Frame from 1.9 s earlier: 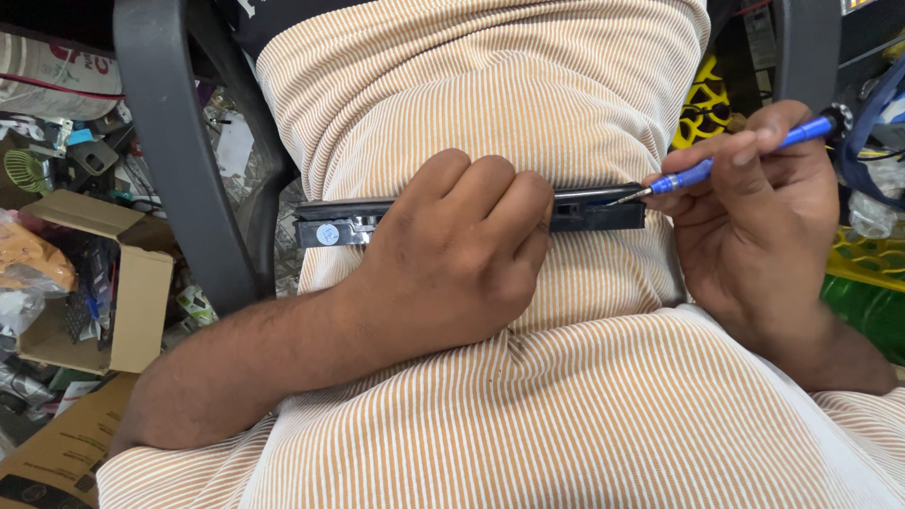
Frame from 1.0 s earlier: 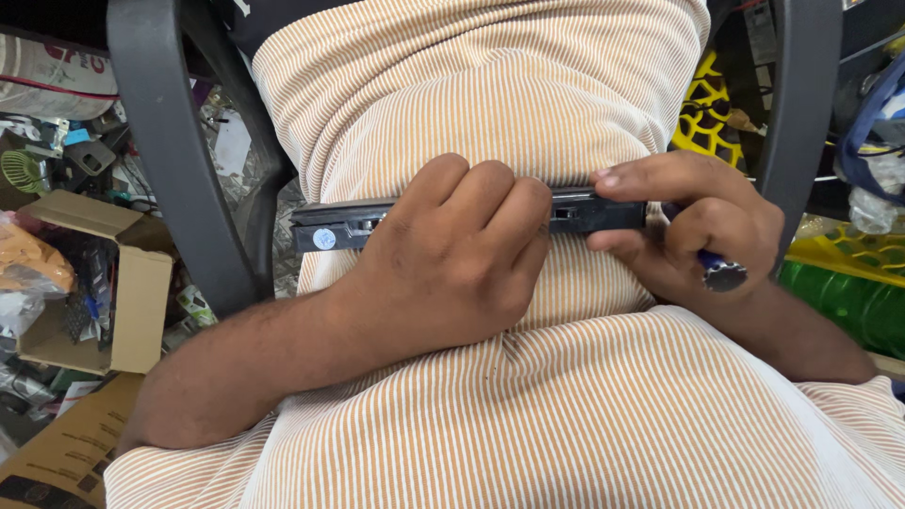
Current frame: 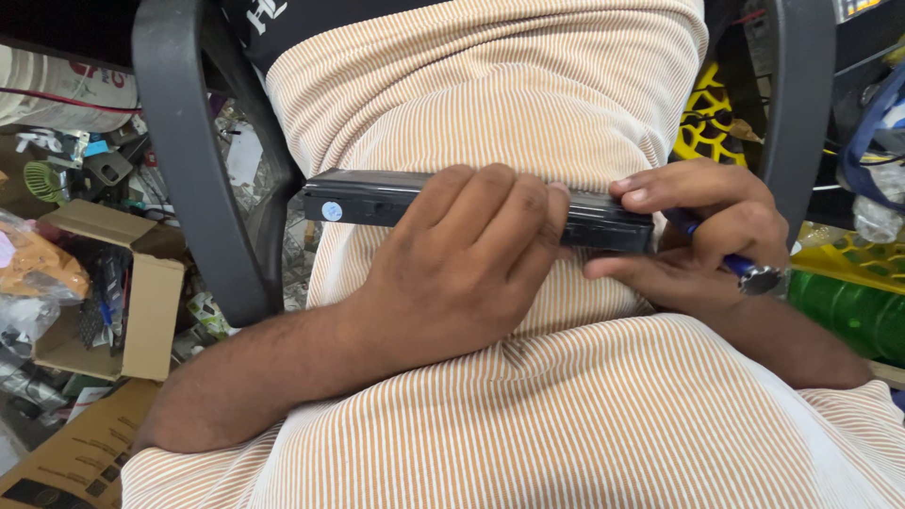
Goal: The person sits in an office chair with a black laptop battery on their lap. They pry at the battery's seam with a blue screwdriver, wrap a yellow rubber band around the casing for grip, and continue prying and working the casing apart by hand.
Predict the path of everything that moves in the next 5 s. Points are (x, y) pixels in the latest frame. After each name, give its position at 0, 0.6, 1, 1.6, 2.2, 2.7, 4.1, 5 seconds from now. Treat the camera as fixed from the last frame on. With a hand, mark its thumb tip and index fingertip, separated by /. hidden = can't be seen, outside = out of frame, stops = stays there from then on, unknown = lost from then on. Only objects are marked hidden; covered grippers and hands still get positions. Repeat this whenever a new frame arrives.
black laptop battery: (478, 212) (480, 214) (480, 203) (508, 192) (521, 193) (480, 195) (509, 188) (516, 182)
blue screwdriver: (714, 246) (716, 263) (736, 240) (653, 252) (655, 223) (678, 236) (603, 221) (715, 207)
left hand: (548, 231)/(551, 193) (534, 233)/(542, 193) (474, 248)/(440, 185) (511, 234)/(484, 177) (548, 201)/(541, 181) (460, 250)/(431, 188) (477, 207)/(472, 186) (473, 214)/(463, 188)
right hand: (595, 270)/(681, 241) (598, 245)/(679, 239) (619, 234)/(704, 228) (539, 232)/(629, 239) (545, 199)/(635, 223) (543, 227)/(643, 230) (507, 205)/(580, 212) (589, 228)/(685, 208)

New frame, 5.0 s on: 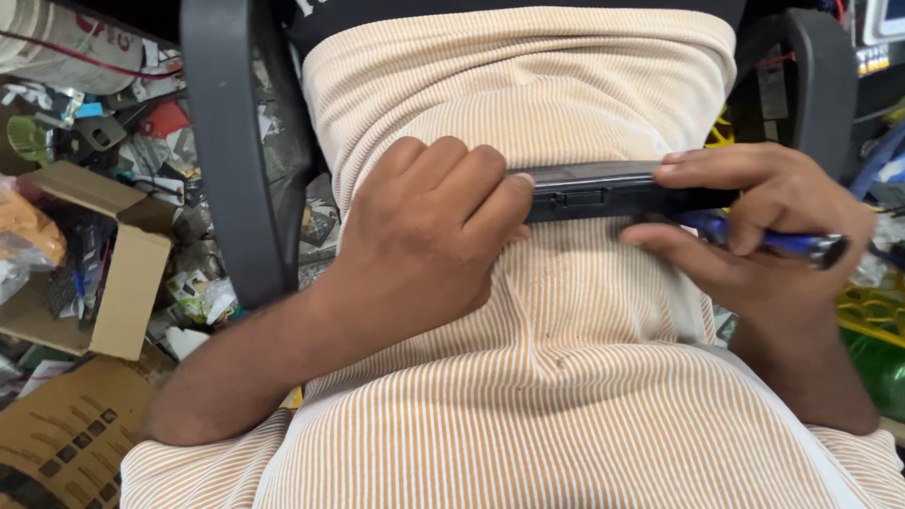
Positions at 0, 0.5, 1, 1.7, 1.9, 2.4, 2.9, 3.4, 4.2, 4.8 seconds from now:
black laptop battery: (563, 192) (597, 183) (590, 187) (572, 178) (571, 181) (569, 181) (566, 182) (571, 179) (571, 178) (577, 174)
blue screwdriver: (756, 236) (715, 230) (789, 229) (806, 208) (793, 210) (720, 250) (762, 134) (809, 200) (674, 238) (677, 262)
left hand: (517, 218)/(513, 192) (573, 199)/(550, 196) (573, 205)/(560, 188) (578, 194)/(604, 157) (578, 195)/(605, 158) (579, 196)/(606, 160) (588, 198)/(590, 192) (588, 191)/(585, 178) (584, 196)/(573, 185) (597, 200)/(582, 192)
right hand: (626, 244)/(725, 234) (590, 215)/(698, 231) (689, 221)/(767, 226) (782, 210)/(836, 185) (739, 209)/(806, 185) (700, 239)/(802, 221) (733, 144)/(802, 120) (850, 177)/(839, 181) (607, 204)/(641, 172) (618, 209)/(655, 180)

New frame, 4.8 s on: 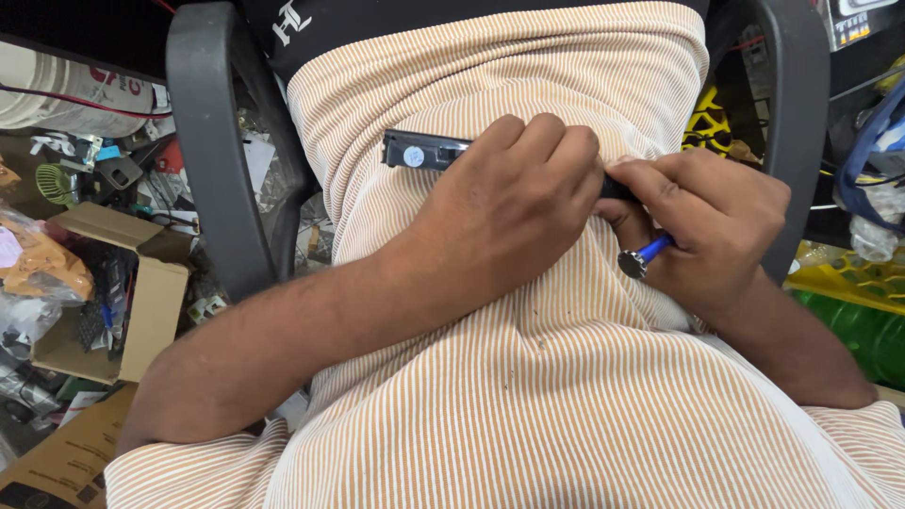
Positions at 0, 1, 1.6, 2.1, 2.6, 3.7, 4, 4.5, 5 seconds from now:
black laptop battery: (544, 168) (514, 184) (522, 239) (460, 103) outside outside outside outside outside
blue screwdriver: (656, 247) (698, 252) (811, 218) outside outside outside stops
left hand: (567, 192)/(551, 186) (555, 190)/(565, 154) (563, 288)/(577, 260) (507, 132)/(515, 85) outside outside outside outside outside
right hand: (588, 199)/(618, 167) (613, 221)/(658, 187) (753, 209)/(704, 166) outside outside outside outside outside outside

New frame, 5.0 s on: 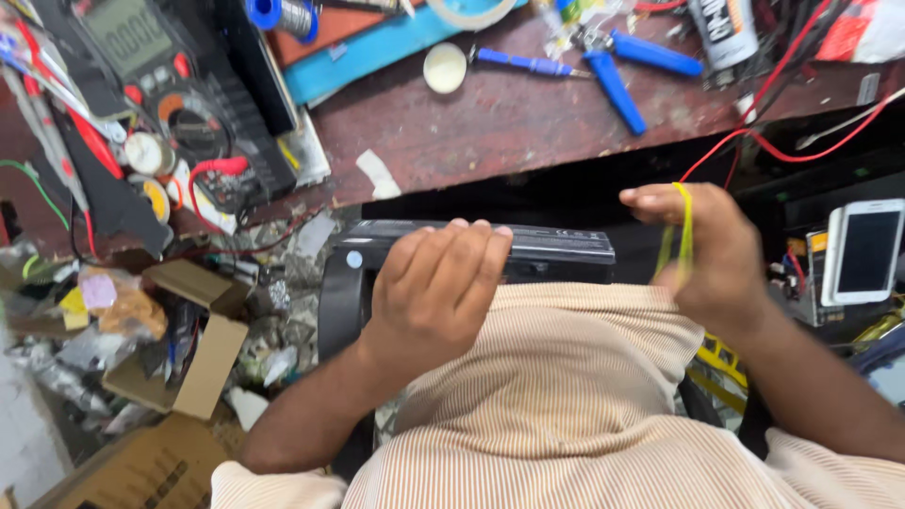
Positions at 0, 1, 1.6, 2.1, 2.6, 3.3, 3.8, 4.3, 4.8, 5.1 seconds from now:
black laptop battery: (478, 253) (540, 232) (569, 303) (509, 252) (515, 255) (568, 288) (577, 267) (595, 277) (596, 261) (618, 250)
yellow rubber band: (683, 233) (629, 225) (618, 299) (577, 239) (605, 275) (629, 321) (597, 266) (618, 263) (641, 278) (632, 276)
left hand: (496, 260)/(502, 226) (541, 250)/(560, 201) (595, 339)/(576, 303) (525, 281)/(537, 267) (556, 278)/(517, 249) (582, 283)/(630, 255) (616, 288)/(584, 203) (593, 320)/(631, 228) (581, 311)/(615, 242) (630, 283)/(607, 210)
right hand: (635, 254)/(652, 205) (585, 273)/(596, 211) (619, 328)/(599, 297) (616, 330)/(649, 299) (781, 249)/(705, 276) (664, 366)/(663, 356) (588, 319)/(608, 300) (610, 304)/(655, 299) outside/(850, 330) (815, 292)/(731, 299)

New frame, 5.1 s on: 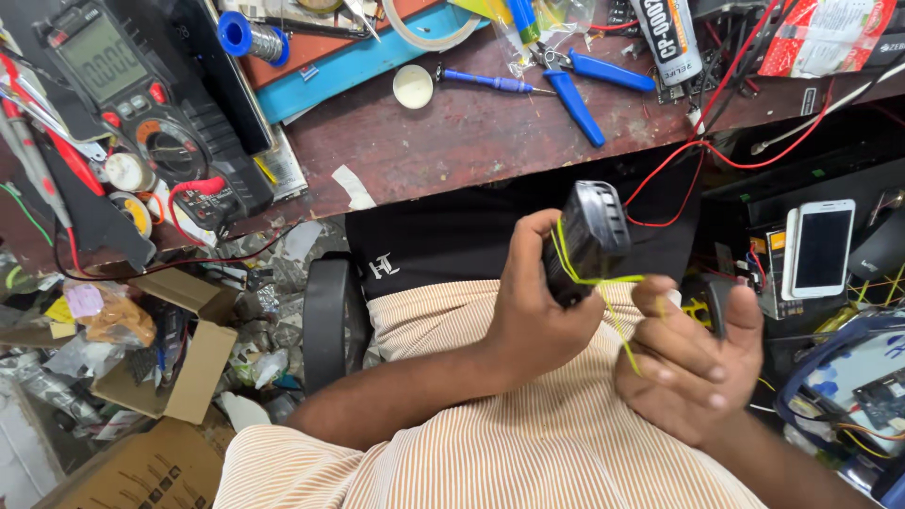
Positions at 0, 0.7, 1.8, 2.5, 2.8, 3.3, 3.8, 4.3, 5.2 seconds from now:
black laptop battery: (577, 257) (578, 312) (533, 371) (531, 371) (545, 366) (548, 348) (564, 244) (539, 317) (542, 321)
yellow rubber band: (591, 281) (587, 306) (560, 381) (553, 374) (568, 369) (579, 353) (581, 225) (556, 295) (557, 302)
left hand: (589, 288)/(565, 221) (567, 323)/(568, 291) (517, 424)/(537, 341) (518, 420)/(506, 331) (549, 398)/(561, 316) (539, 393)/(518, 344) (567, 258)/(528, 259) (540, 355)/(510, 332) (515, 357)/(509, 320)
right hand: (752, 294)/(677, 302) (681, 275)/(602, 266) (674, 382)/(590, 351) (600, 297)/(541, 324) (608, 318)/(545, 352) (695, 331)/(644, 385) (602, 322)/(609, 296) (571, 372)/(574, 347) (565, 347)/(581, 335)

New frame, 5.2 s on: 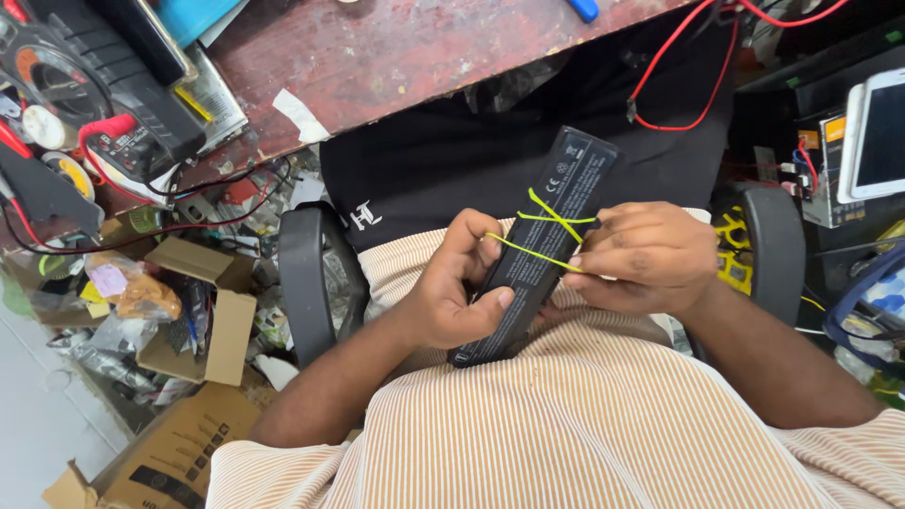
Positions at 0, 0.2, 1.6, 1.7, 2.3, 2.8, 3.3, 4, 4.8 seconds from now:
black laptop battery: (534, 250) (539, 259) (561, 457) (565, 458) (581, 448) (536, 438) (537, 431) (534, 430) (534, 442)
yellow rubber band: (552, 226) (556, 236) (537, 402) (535, 415) (538, 442) (512, 447) (519, 450) (519, 448) (514, 455)
left hand: (507, 295)/(497, 253) (510, 305)/(504, 253) outside outside outside/(573, 475) (538, 485)/(524, 410) (540, 478)/(526, 410) (541, 474)/(521, 404) (537, 477)/(524, 416)
right hand: (563, 278)/(579, 262) (569, 288)/(584, 279) (608, 409)/(556, 380) (607, 410)/(557, 383) (599, 395)/(568, 364) (592, 473)/(578, 410) (582, 448)/(570, 409) (575, 449)/(568, 411) (553, 439)/(538, 391)

